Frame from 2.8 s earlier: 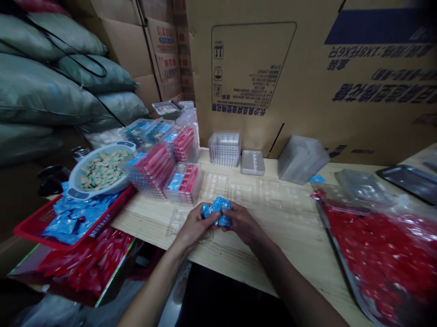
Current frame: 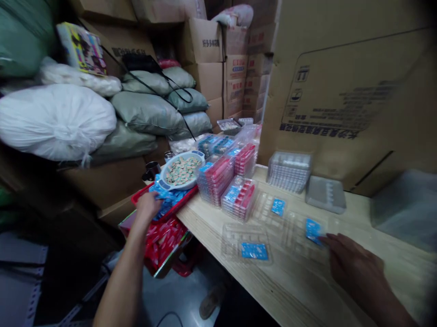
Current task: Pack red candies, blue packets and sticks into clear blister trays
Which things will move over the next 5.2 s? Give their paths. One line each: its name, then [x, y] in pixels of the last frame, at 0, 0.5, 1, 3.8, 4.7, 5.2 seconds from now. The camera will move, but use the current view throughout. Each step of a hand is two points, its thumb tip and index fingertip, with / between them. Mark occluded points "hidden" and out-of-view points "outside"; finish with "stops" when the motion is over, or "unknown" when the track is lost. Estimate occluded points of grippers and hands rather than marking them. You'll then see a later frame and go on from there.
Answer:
blue packet: hidden [294, 213] [357, 223] [361, 235] stops
blue packet: hidden [306, 235] outside hidden [434, 266] [434, 266]
red stick: hidden hidden hidden hidden [421, 257] [399, 245]
red stick: hidden hidden hidden [163, 262] [262, 234] [307, 215]
left hand: [159, 200]/[157, 199] [319, 223]/[308, 225] [371, 226]/[362, 220] [160, 251]/[165, 240] [279, 229]/[282, 218] [343, 223]/[332, 221]
right hand: [326, 248]/[313, 237] [320, 240]/[317, 242] outside unknown

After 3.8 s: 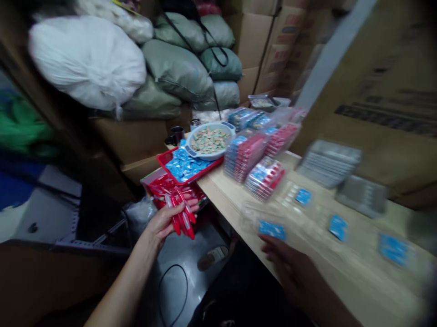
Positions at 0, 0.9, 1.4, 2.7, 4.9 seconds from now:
red stick: hidden outside outside [429, 273] [429, 273]
red stick: hidden hidden hidden [340, 212] [317, 209]
red stick: [183, 216] [276, 214] [329, 209] [261, 212] [282, 189]
left hand: [186, 205]/[189, 198] [311, 214]/[316, 204] [384, 225]/[372, 220] [294, 213]/[285, 195] [188, 190]/[187, 190]

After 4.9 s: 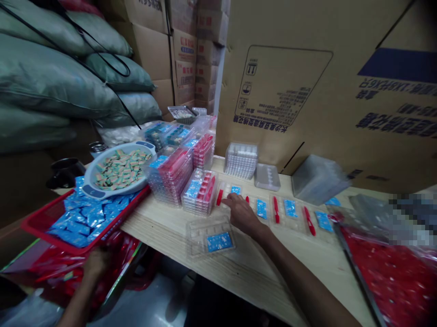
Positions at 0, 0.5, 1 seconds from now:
left hand: [113, 248]/[111, 248] [107, 273]/[106, 267] [84, 259]/[92, 255]
right hand: [235, 211]/[222, 205] [239, 212]/[229, 207] [250, 232]/[243, 228]

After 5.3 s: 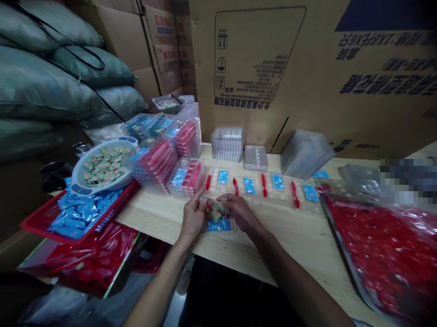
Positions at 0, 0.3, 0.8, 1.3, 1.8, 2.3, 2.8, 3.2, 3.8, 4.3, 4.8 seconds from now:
left hand: [209, 197]/[208, 190] [209, 207]/[208, 197] [195, 223]/[197, 223] [196, 221]/[202, 222] [205, 209]/[212, 206] [208, 221]/[219, 215] [198, 224]/[203, 224] [202, 215]/[209, 213] [215, 202]/[215, 195] [219, 201]/[213, 192] [217, 201]/[213, 191]
right hand: [221, 204]/[218, 201] [218, 203]/[215, 201] [219, 210]/[217, 211] [219, 210]/[217, 211] [220, 207]/[219, 208] [221, 207]/[220, 208] [220, 208]/[219, 209] [227, 205]/[225, 204] [230, 207]/[227, 203] [221, 211]/[219, 211] [224, 210]/[220, 208]

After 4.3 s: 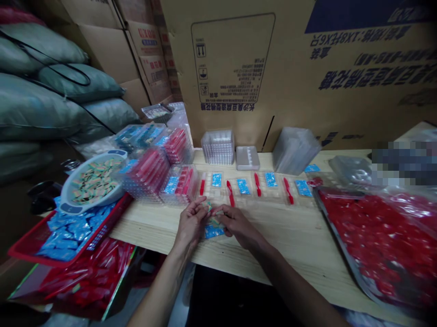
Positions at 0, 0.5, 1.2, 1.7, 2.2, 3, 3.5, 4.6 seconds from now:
bunch of small green-and-tan sachets: [212, 216] [213, 216] [217, 216] [214, 213] [228, 210] [212, 213] [212, 211] [238, 222]
left hand: [211, 207]/[206, 198] [210, 207]/[206, 197] [216, 215]/[215, 211] [211, 211]/[209, 206] [202, 209]/[202, 201] [214, 210]/[213, 200] [219, 211]/[217, 201] [214, 190]/[214, 190]
right hand: [214, 216]/[213, 216] [217, 215]/[214, 213] [214, 208]/[220, 209] [217, 207]/[216, 207] [221, 209]/[224, 210] [220, 225]/[214, 205] [222, 232]/[215, 206] [238, 227]/[231, 215]

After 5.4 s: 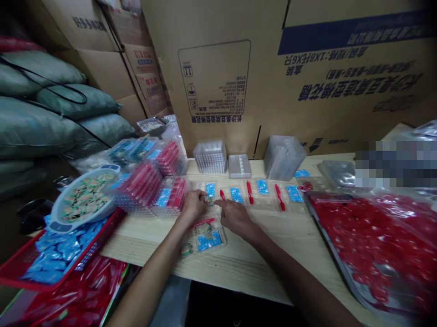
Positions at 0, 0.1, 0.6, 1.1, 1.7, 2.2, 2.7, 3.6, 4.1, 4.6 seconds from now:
bunch of small green-and-tan sachets: [218, 210] [216, 208] [211, 197] [209, 198] hidden hidden hidden [243, 208] [248, 208] [255, 207]
left hand: [203, 197]/[207, 195] [203, 197]/[208, 195] [206, 195]/[208, 193] [211, 197]/[210, 193] [212, 201]/[209, 196] [213, 198]/[210, 196] [213, 197]/[211, 195] [217, 204]/[217, 205] [244, 202]/[244, 208] [247, 199]/[245, 206]
right hand: [226, 213]/[214, 203] [223, 213]/[212, 204] [218, 203]/[211, 199] [215, 197]/[212, 199] [218, 197]/[215, 197] [223, 197]/[221, 195] [220, 195]/[221, 198] [252, 198]/[242, 201] [250, 207]/[246, 202] [258, 208]/[251, 198]

